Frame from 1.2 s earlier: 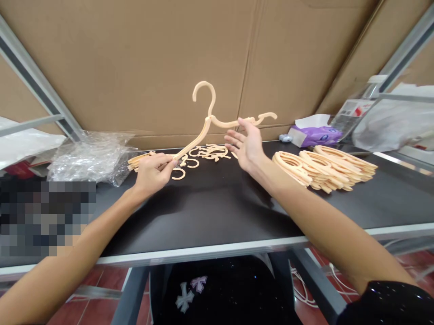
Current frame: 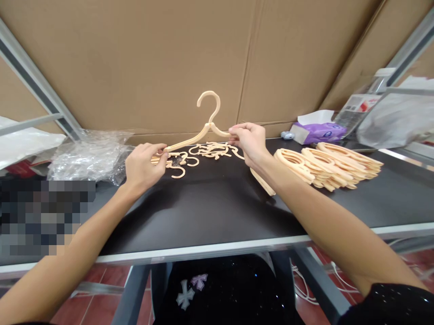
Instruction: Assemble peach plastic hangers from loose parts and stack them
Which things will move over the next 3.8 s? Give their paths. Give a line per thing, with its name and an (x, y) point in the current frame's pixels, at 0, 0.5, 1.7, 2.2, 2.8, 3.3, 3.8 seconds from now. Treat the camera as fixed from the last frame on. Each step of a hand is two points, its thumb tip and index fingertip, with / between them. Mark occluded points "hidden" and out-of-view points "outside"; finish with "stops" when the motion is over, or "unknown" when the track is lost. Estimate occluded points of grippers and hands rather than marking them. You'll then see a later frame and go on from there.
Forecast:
peach folding plastic hanger: (210, 125) (216, 119) (202, 178) (204, 184) (206, 203) (209, 209) (201, 209)
left hand: (166, 152)/(166, 148) (169, 154)/(163, 159) (175, 172)/(179, 164) (177, 174)/(182, 166) (187, 180)/(192, 167) (206, 196)/(204, 185) (200, 198)/(208, 174)
right hand: (230, 131)/(233, 130) (235, 127)/(238, 126) (214, 155)/(218, 162) (211, 148)/(216, 164) (201, 171)/(212, 179) (209, 169)/(213, 176) (209, 171)/(213, 175)

